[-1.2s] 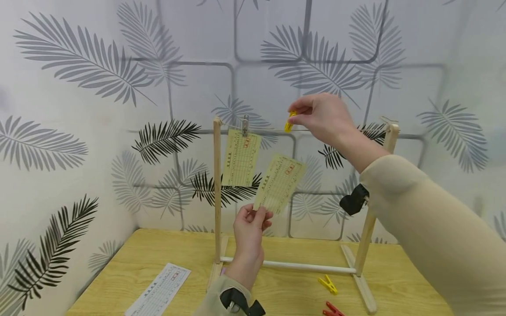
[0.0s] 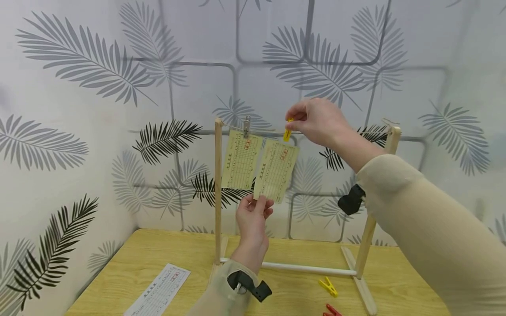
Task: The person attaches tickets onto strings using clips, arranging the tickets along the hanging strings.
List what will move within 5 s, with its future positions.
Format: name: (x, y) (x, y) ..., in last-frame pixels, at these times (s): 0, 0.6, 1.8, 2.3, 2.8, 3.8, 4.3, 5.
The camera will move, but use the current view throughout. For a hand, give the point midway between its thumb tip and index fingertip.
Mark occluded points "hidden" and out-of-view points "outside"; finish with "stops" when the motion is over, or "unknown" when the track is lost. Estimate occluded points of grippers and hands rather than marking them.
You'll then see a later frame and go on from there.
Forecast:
yellow paper ticket: (276, 171) (277, 170) (276, 170) (276, 168) (275, 169) (275, 173) (270, 182) (273, 179)

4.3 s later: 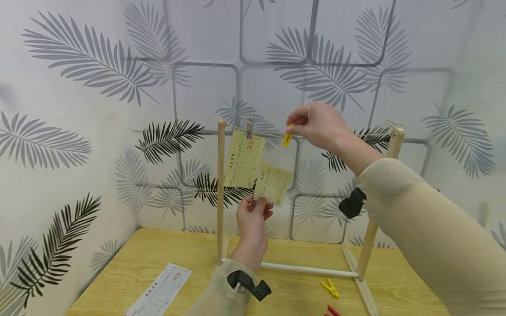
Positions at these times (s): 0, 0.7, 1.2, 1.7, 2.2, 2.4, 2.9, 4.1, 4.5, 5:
yellow paper ticket: (273, 183) (276, 179) (275, 176) (275, 175) (278, 173) (278, 172) (279, 173) (284, 167) stops
left hand: (264, 193) (261, 198) (261, 197) (261, 195) (262, 194) (264, 193) (265, 194) (250, 213) (242, 219) (241, 232)
right hand: (286, 131) (287, 134) (289, 132) (288, 132) (287, 133) (286, 132) (285, 133) (298, 142) (306, 168) (312, 215)

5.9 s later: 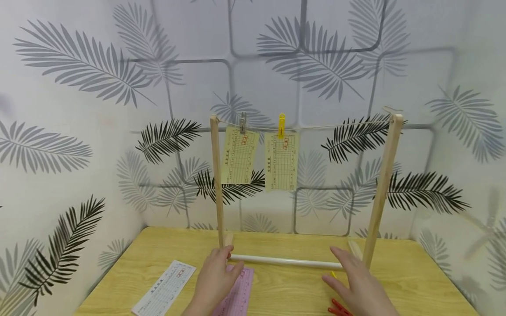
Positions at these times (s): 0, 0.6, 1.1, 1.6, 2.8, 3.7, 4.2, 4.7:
pink paper ticket: (239, 294) (239, 294) (238, 295) (238, 296) (244, 295) (250, 296) (247, 301) (247, 306)
yellow plastic clip: (334, 276) (334, 276) (334, 276) (334, 276) (333, 283) (332, 285) stops
left hand: (241, 248) (240, 263) (239, 269) (239, 273) (246, 282) (252, 284) (245, 281) (246, 291)
right hand: (320, 253) (324, 265) (325, 270) (325, 271) (326, 278) stops

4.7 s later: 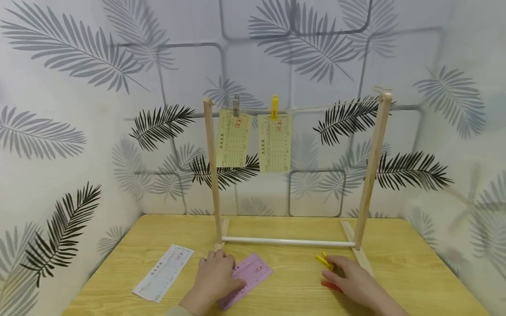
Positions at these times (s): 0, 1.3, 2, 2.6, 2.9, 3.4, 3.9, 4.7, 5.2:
pink paper ticket: (244, 280) (245, 274) (251, 262) (251, 254) (251, 251) (249, 248) (249, 247) (248, 245) (245, 242)
left hand: (244, 269) (246, 256) (247, 247) (247, 239) (247, 238) (244, 235) (245, 234) (244, 232) (242, 229)
right hand: (319, 257) (318, 254) (322, 248) (319, 250) (319, 251) (320, 254) (319, 257) (321, 249) (321, 246)

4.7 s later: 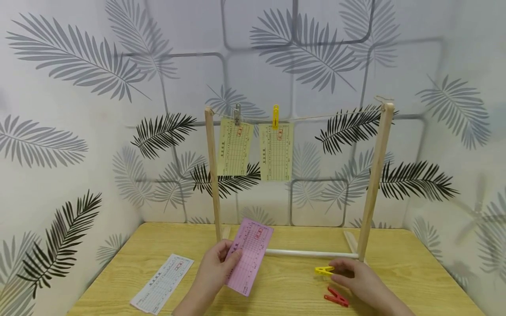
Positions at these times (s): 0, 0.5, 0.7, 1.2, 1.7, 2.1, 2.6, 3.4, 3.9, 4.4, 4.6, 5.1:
pink paper ticket: (248, 256) (246, 253) (245, 250) (250, 239) (260, 229) (269, 219) (276, 212) (286, 199) (292, 190) (297, 185) (301, 182) (304, 172)
yellow plastic clip: (324, 270) (325, 272) (325, 270) (329, 247) (337, 215) (343, 177) (347, 135) (338, 109) (330, 105) (321, 105) (318, 105) (314, 107)
left hand: (244, 243) (242, 240) (241, 237) (247, 227) (255, 218) (264, 210) (272, 202) (282, 191) (287, 184) (292, 179) (294, 177) (297, 168)
right hand: (324, 261) (324, 258) (323, 254) (326, 233) (328, 201) (334, 169) (342, 130) (332, 102) (325, 98) (316, 99) (313, 98) (308, 102)

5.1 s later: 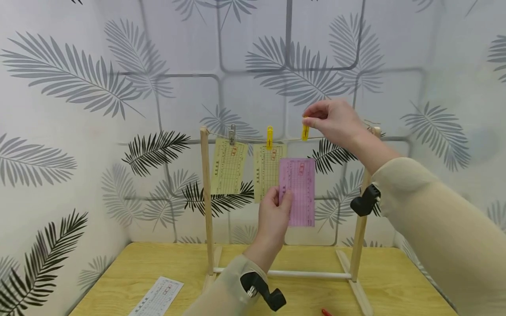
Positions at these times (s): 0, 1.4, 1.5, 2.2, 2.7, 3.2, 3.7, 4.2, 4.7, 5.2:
pink paper ticket: (297, 192) (305, 180) (305, 179) (305, 180) (306, 179) (305, 179) (307, 178) (308, 177) (308, 177) (305, 172)
yellow plastic clip: (306, 129) (305, 139) stops
left hand: (290, 188) (297, 177) (297, 177) (298, 176) (298, 177) (297, 178) (295, 181) (293, 183) (288, 191) (278, 199)
right hand: (301, 124) (300, 133) (300, 134) (300, 135) (300, 136) (301, 136) (300, 135) (301, 133) (310, 132) (319, 142)

